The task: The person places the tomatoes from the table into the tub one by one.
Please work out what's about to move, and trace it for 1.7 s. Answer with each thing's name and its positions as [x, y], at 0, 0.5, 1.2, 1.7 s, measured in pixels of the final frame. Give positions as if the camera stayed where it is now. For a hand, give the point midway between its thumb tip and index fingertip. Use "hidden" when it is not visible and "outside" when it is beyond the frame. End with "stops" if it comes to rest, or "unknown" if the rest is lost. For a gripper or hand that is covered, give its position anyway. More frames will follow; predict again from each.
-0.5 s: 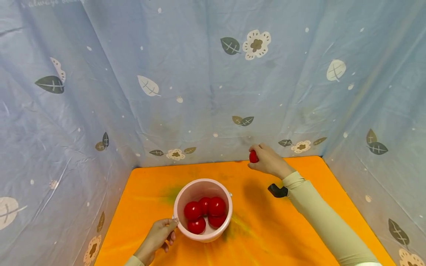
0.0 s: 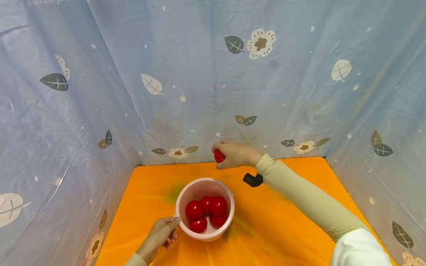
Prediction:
red tomato: [220, 156] [196, 188] hidden hidden
right hand: [215, 161] [194, 195] [200, 222] [206, 230]

